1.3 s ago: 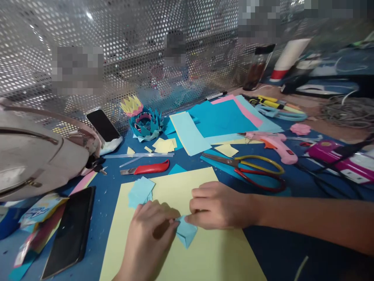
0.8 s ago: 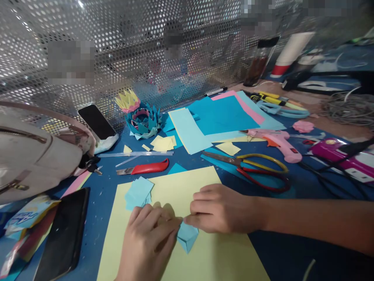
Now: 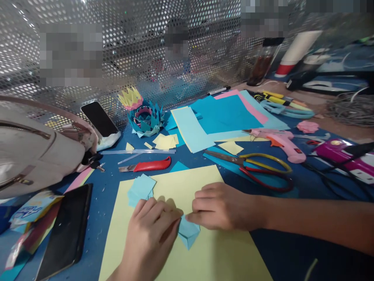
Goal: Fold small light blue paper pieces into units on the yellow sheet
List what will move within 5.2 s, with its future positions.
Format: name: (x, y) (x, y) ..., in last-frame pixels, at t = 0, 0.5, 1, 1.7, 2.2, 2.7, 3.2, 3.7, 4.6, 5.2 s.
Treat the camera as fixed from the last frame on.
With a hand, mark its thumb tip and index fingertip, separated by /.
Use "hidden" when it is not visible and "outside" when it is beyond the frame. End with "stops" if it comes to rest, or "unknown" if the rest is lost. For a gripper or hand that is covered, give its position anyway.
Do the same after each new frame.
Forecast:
left hand: (176, 215)/(183, 216) (176, 215)/(181, 219) (173, 218)/(177, 223) (174, 219)/(177, 220) (174, 216)/(175, 227) (174, 220)/(179, 221) (170, 231)/(175, 230) (166, 244)/(178, 229) (171, 248)/(178, 231) (175, 256)/(191, 243)
right hand: (193, 216)/(193, 216) (191, 218)/(197, 216) (190, 218)/(196, 216) (189, 218)/(201, 216) (189, 216)/(198, 216) (189, 216)/(192, 214) (190, 220)/(187, 215) (189, 229)/(182, 217) (192, 230)/(182, 221) (189, 217)/(183, 217)

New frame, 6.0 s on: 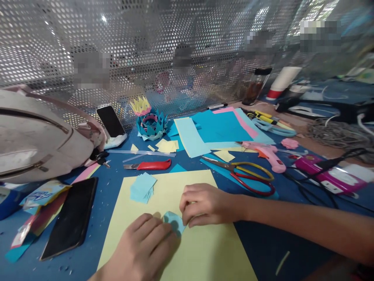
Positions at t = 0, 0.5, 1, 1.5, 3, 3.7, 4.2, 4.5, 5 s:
small folded light blue paper piece: (174, 223) (187, 228) (187, 230) (187, 230) (187, 231) (187, 231) (187, 228) (188, 228) (191, 229)
left hand: (168, 243)/(177, 241) (175, 251)/(187, 235) (183, 253)/(193, 231) (184, 250)/(196, 229) (183, 246)/(195, 228) (183, 244)/(194, 228) (181, 245)/(195, 228) (181, 245)/(196, 228) (187, 253)/(199, 236)
right hand: (188, 229)/(185, 225) (187, 224)/(181, 215) (194, 230)/(192, 221) (186, 225)/(189, 220) (186, 223)/(188, 221) (187, 217)/(188, 217) (188, 209)/(190, 214) (185, 205)/(189, 207) (192, 224)/(194, 219)

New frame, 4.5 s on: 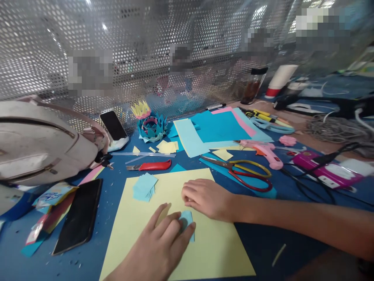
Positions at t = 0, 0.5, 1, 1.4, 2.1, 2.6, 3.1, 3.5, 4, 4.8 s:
left hand: (181, 239)/(195, 224) (186, 244)/(197, 230) (180, 241)/(192, 229) (172, 239)/(189, 225) (175, 238)/(188, 225) (179, 238)/(189, 229) (177, 235)/(187, 226) (178, 233)/(187, 225) (179, 238)/(188, 226) (181, 235)/(188, 227)
right hand: (184, 202)/(188, 204) (191, 220)/(194, 215) (188, 210)/(192, 211) (187, 213)/(199, 214) (191, 210)/(194, 213) (190, 203)/(197, 209) (189, 204)/(197, 210) (188, 208)/(200, 213) (198, 211)/(210, 212) (194, 226)/(184, 218)

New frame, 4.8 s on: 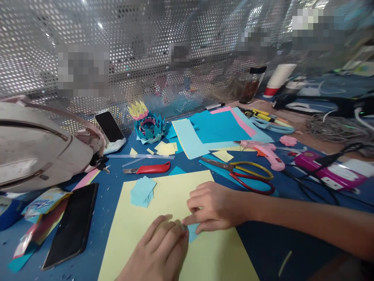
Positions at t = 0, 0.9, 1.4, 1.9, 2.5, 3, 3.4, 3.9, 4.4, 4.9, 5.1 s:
left hand: (181, 245)/(189, 235) (172, 258)/(191, 239) (189, 269)/(196, 242) (186, 261)/(191, 229) (191, 261)/(189, 226) (190, 260)/(189, 227) (189, 258)/(190, 226) (186, 255)/(190, 227) (186, 252)/(189, 225) (188, 253)/(190, 224) (185, 255)/(190, 226)
right hand: (195, 235)/(185, 225) (203, 235)/(189, 216) (191, 214)/(192, 215) (190, 214)/(190, 213) (193, 215)/(191, 215) (190, 210)/(193, 208) (189, 211)/(194, 209) (191, 213)/(194, 212) (193, 213)/(190, 214) (194, 214)/(194, 215) (197, 214)/(202, 215)

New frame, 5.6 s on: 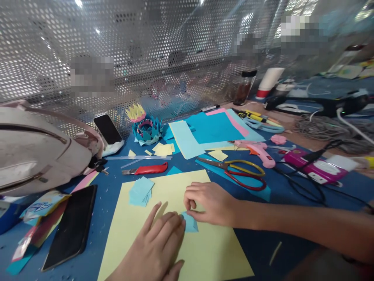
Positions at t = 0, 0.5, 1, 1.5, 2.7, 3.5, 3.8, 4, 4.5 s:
small folded light blue paper piece: (189, 222) (189, 223) (190, 223) (190, 222) (190, 225) (192, 227) (194, 232) (192, 238) (185, 220)
left hand: (179, 251)/(187, 225) (179, 251)/(187, 226) (179, 253)/(187, 225) (179, 248)/(187, 222) (179, 212)/(181, 211) (182, 216)/(184, 221) (185, 221)/(186, 222) (184, 221)/(187, 226) (179, 218)/(180, 218)
right hand: (189, 211)/(190, 209) (186, 210)/(190, 214) (190, 219)/(188, 218) (199, 216)/(195, 217) (193, 224)/(197, 220) (191, 220)/(191, 213) (193, 224)/(192, 215) (196, 230)/(195, 223) (187, 216)/(188, 213)

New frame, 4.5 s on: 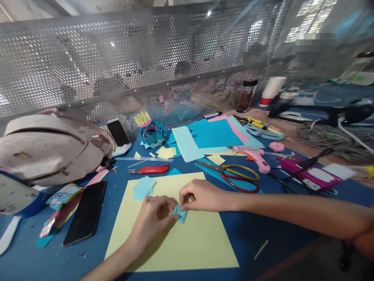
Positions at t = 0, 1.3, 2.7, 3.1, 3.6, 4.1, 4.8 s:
small folded light blue paper piece: (180, 214) (178, 214) (179, 220) (182, 218) (184, 219) (181, 215) (186, 222)
left hand: (175, 212)/(176, 211) (176, 210)/(178, 217) (166, 238)/(183, 224) (165, 239)/(183, 224) (177, 222)/(185, 215) (176, 210)/(173, 212) (180, 230)/(188, 230)
right hand: (183, 210)/(183, 208) (184, 210)/(181, 212) (185, 229)/(172, 217) (185, 225)/(171, 213) (188, 225)/(186, 216) (184, 212)/(183, 212) (185, 214)/(187, 217)

